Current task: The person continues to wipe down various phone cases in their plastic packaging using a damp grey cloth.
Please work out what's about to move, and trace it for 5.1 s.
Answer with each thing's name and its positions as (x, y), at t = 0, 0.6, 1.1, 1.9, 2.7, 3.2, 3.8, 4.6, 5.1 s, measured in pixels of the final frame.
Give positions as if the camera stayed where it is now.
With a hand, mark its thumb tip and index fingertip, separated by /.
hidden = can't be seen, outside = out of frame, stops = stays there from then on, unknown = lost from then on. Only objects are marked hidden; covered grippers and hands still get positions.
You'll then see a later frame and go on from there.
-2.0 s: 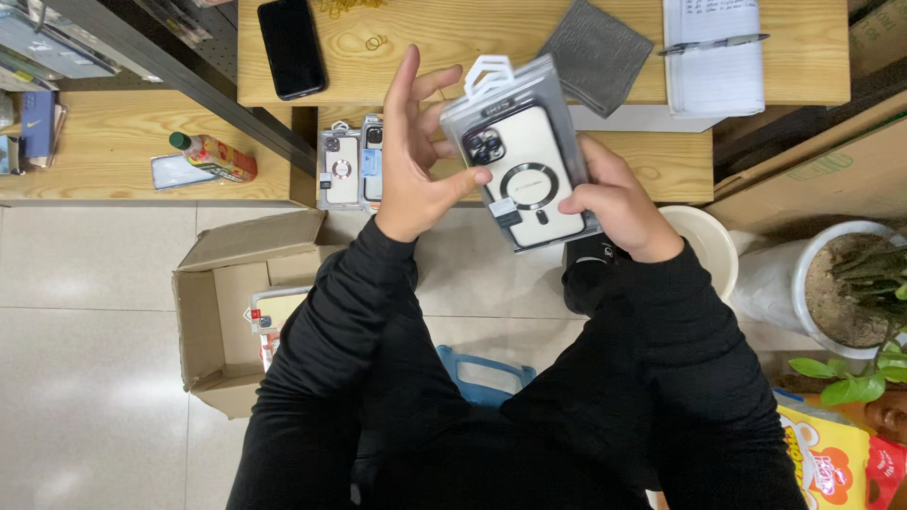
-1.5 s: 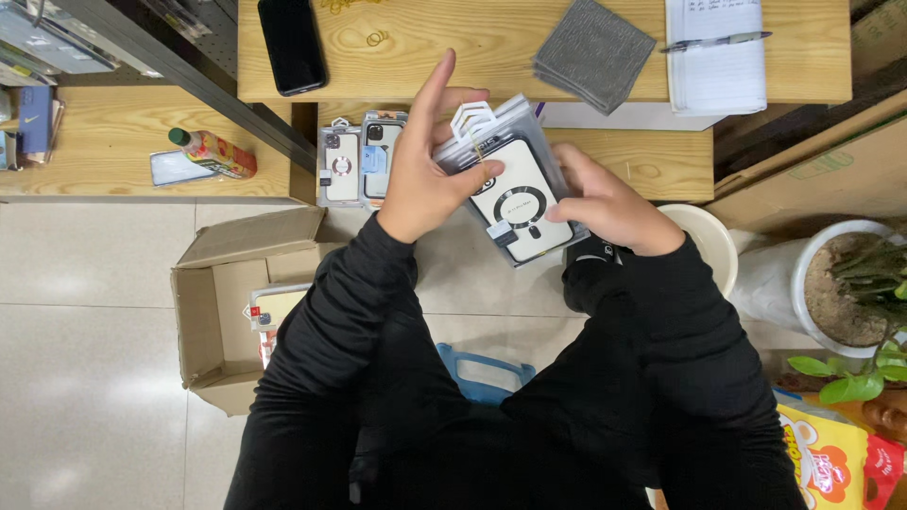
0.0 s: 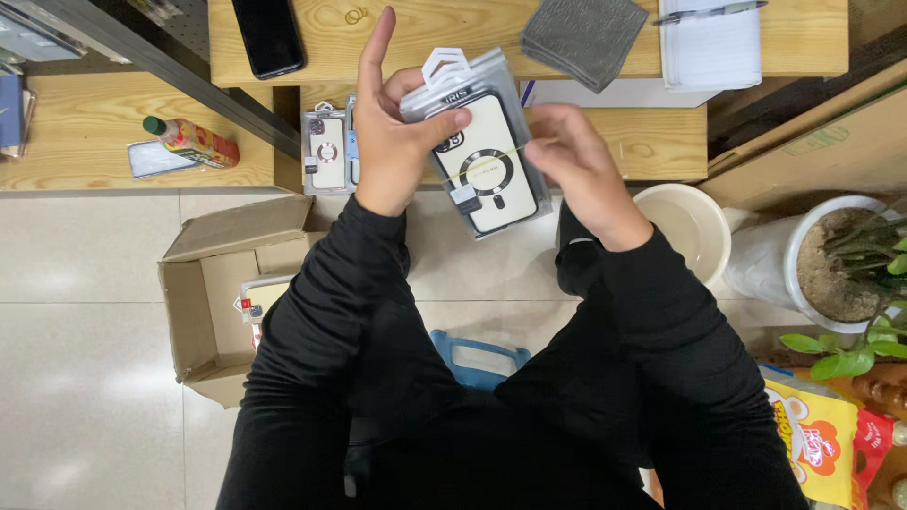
stack of packaged black-rimmed ring phone cases: (479, 149) (474, 162) (483, 151) (307, 181) (267, 257) (279, 270) (291, 272) stops
yellow rubber band: (485, 166) (471, 187) (477, 180) hidden hidden hidden hidden hidden hidden
left hand: (471, 118)/(386, 24) (439, 137)/(488, 92) (474, 136)/(449, 66) (263, 195)/(254, 182) (239, 269)/(251, 269) (257, 288)/(258, 287) (270, 293)/(272, 281) (262, 290)/(253, 280) (260, 293)/(250, 278)
right hand: (529, 153)/(528, 121) (515, 155)/(489, 149) (477, 229)/(500, 123) (439, 298)/(447, 226) (426, 349)/(412, 293) (428, 336)/(421, 303) (467, 328)/(460, 306) (482, 320)/(474, 306) (487, 318)/(473, 303)

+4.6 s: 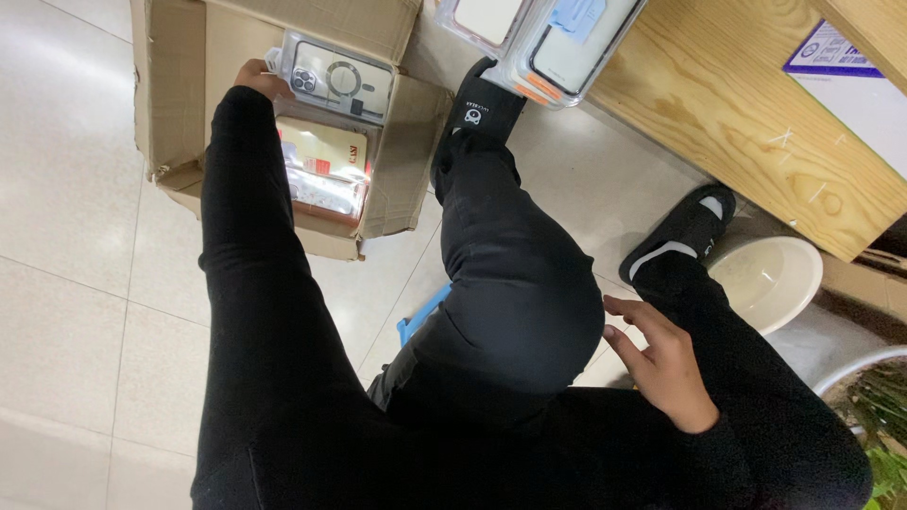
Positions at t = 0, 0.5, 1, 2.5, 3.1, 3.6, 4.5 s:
stack of packaged black-rimmed ring phone cases: (336, 78) (328, 79) (331, 77) (376, 92) stops
packaged pale yellow phone case: (325, 147) (325, 147) (325, 147) (324, 156) (331, 177) (362, 169) (360, 149)
left hand: (300, 99)/(287, 74) (301, 109)/(291, 76) (297, 70)/(281, 71) (322, 143)/(252, 116) (380, 213)/(372, 177) (415, 186)/(410, 164) (642, 50)/outside
right hand: (610, 339)/(604, 312) (612, 335)/(601, 305) (613, 331)/(599, 300) (632, 386)/(632, 351) (645, 383)/(646, 350) (844, 441)/(859, 426) (855, 180)/(858, 155)

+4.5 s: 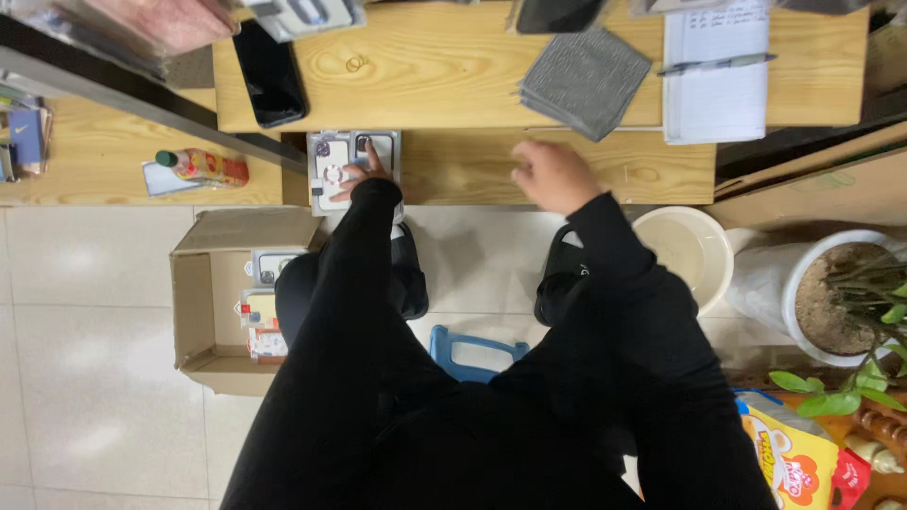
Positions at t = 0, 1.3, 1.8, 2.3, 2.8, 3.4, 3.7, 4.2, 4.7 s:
packaged black-rimmed clear phone case with blue label: (376, 159) (474, 151) (496, 144) (419, 141) (396, 145) (432, 122) (436, 128) (460, 148) (483, 169)
grey cloth: (585, 82) (585, 82) (585, 82) (561, 62) (564, 65) (573, 78) (574, 99) (488, 136) (495, 133)
left hand: (396, 178)/(368, 144) (502, 226)/(425, 138) (477, 160)/(475, 143) (409, 164)/(446, 136) (384, 178)/(426, 138) (416, 143)/(451, 108) (414, 150)/(453, 120) (433, 156)/(474, 147) (442, 162)/(495, 151)
right hand: (519, 176)/(516, 163) (488, 184)/(486, 181) (522, 147)/(518, 153) (556, 87)/(570, 105) (565, 108)/(583, 115) (597, 119)/(607, 122) (596, 110)/(620, 98) (453, 198)/(437, 177) (487, 179)/(485, 142)

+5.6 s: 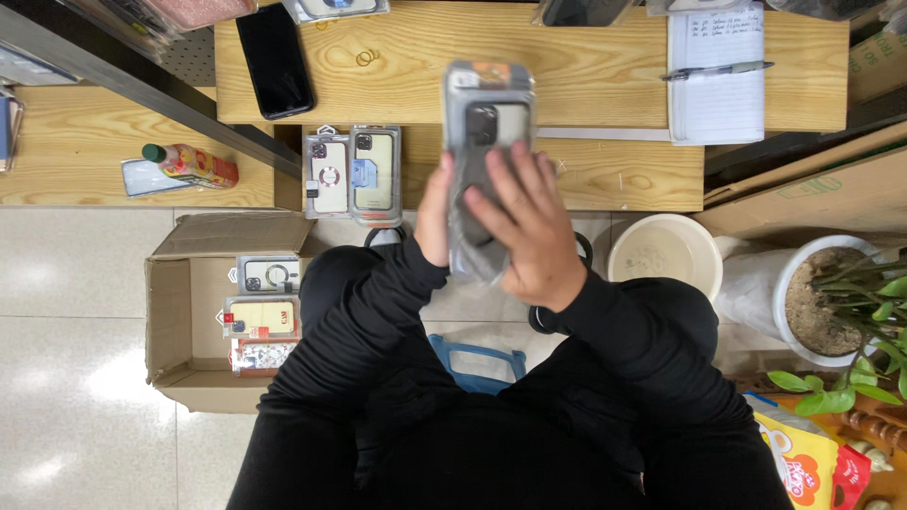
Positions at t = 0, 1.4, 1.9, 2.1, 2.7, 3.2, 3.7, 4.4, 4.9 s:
packaged black-rimmed clear phone case with blue label: (486, 159) (458, 153) (478, 162) (514, 259) (453, 143) (417, 130) (505, 167) (432, 142) (503, 166)
grey cloth: (479, 227) (480, 250) (598, 138) (543, 158) (471, 215) (531, 202) (544, 187) (471, 250) (582, 176)
left hand: (455, 155)/(501, 148) (422, 134)/(485, 123) (462, 163)/(474, 126) (509, 207)/(529, 241) (408, 150)/(488, 141) (404, 131)/(414, 100) (495, 206)/(494, 140) (416, 133)/(447, 117) (519, 196)/(486, 133)
right hand: (476, 260)/(459, 196) (466, 321)/(427, 254) (596, 164)/(589, 133) (517, 230)/(539, 154) (461, 299)/(433, 238) (560, 220)/(561, 194) (523, 232)/(537, 150) (464, 283)/(452, 234) (609, 206)/(616, 174)

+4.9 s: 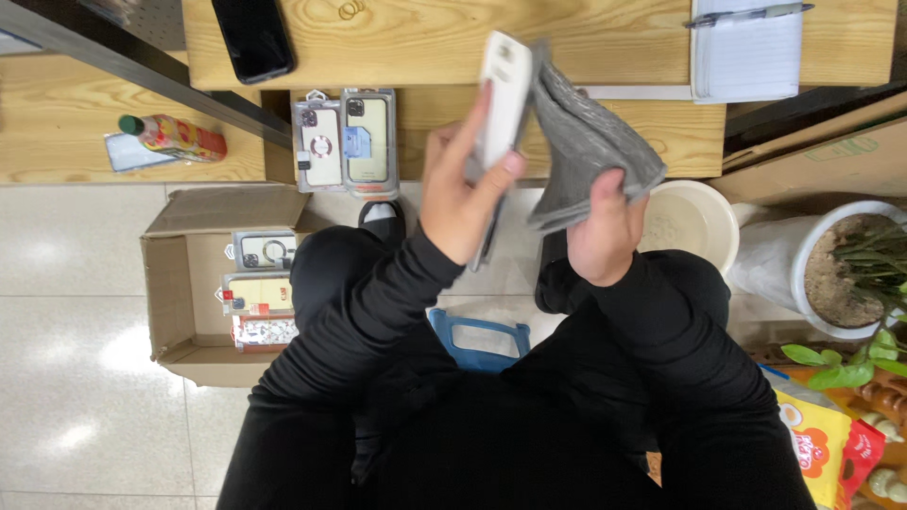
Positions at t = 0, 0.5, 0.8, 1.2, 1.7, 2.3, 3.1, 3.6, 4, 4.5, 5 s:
packaged black-rimmed clear phone case with blue label: (499, 135) (494, 155) (446, 119) (436, 119) (427, 136) (408, 139) (442, 122) (510, 208) (474, 147) (487, 136) (524, 182)
grey cloth: (588, 144) (546, 159) (475, 197) (455, 232) (460, 229) (469, 230) (462, 223) (553, 126) (579, 153) (491, 191) (614, 105)
left hand: (516, 169)/(481, 97) (485, 143)/(482, 93) (433, 101)/(440, 84) (402, 94)/(456, 96) (370, 95)/(458, 113) (337, 110)/(440, 94) (379, 113)/(475, 101) (490, 185)/(520, 226) (433, 106)/(508, 123) (435, 151)/(500, 135) (479, 186)/(527, 185)
right hand: (618, 178)/(627, 141) (542, 195)/(544, 124) (480, 229)/(459, 176) (462, 283)/(440, 237) (466, 295)/(439, 249) (483, 285)/(450, 246) (435, 305)/(411, 245) (536, 179)/(550, 104) (578, 166)/(579, 133) (468, 261)/(448, 197) (633, 120)/(602, 65)

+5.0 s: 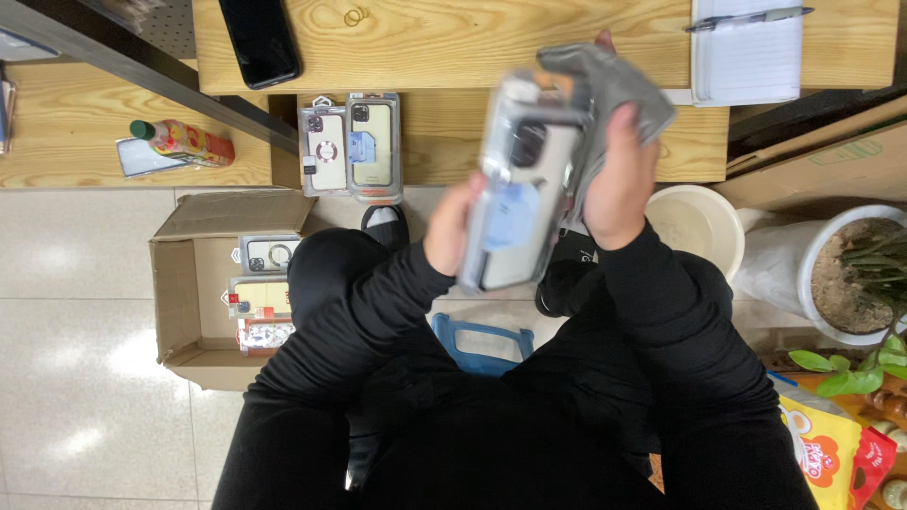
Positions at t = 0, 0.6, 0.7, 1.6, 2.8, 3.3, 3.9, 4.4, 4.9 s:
packaged black-rimmed clear phone case with blue label: (524, 181) (409, 140) (416, 144) (400, 123) (493, 162) (405, 113) (460, 136) (536, 172) (562, 173)
grey cloth: (612, 102) (462, 234) (454, 239) (546, 210) (585, 151) (562, 160) (568, 169) (616, 155) (657, 174)
left hand: (479, 185)/(528, 184) (351, 119)/(443, 95) (361, 123)/(446, 102) (323, 116)/(432, 68) (431, 174)/(504, 154) (343, 130)/(407, 96) (420, 178)/(465, 137) (515, 232)/(551, 171) (520, 264)/(551, 165)
right hand: (631, 116)/(600, 63) (468, 308)/(427, 253) (453, 319)/(414, 268) (575, 194)/(509, 172) (599, 174)/(568, 114) (626, 163)/(616, 153) (618, 143)/(584, 143) (677, 127)/(620, 106) (688, 189)/(627, 135)

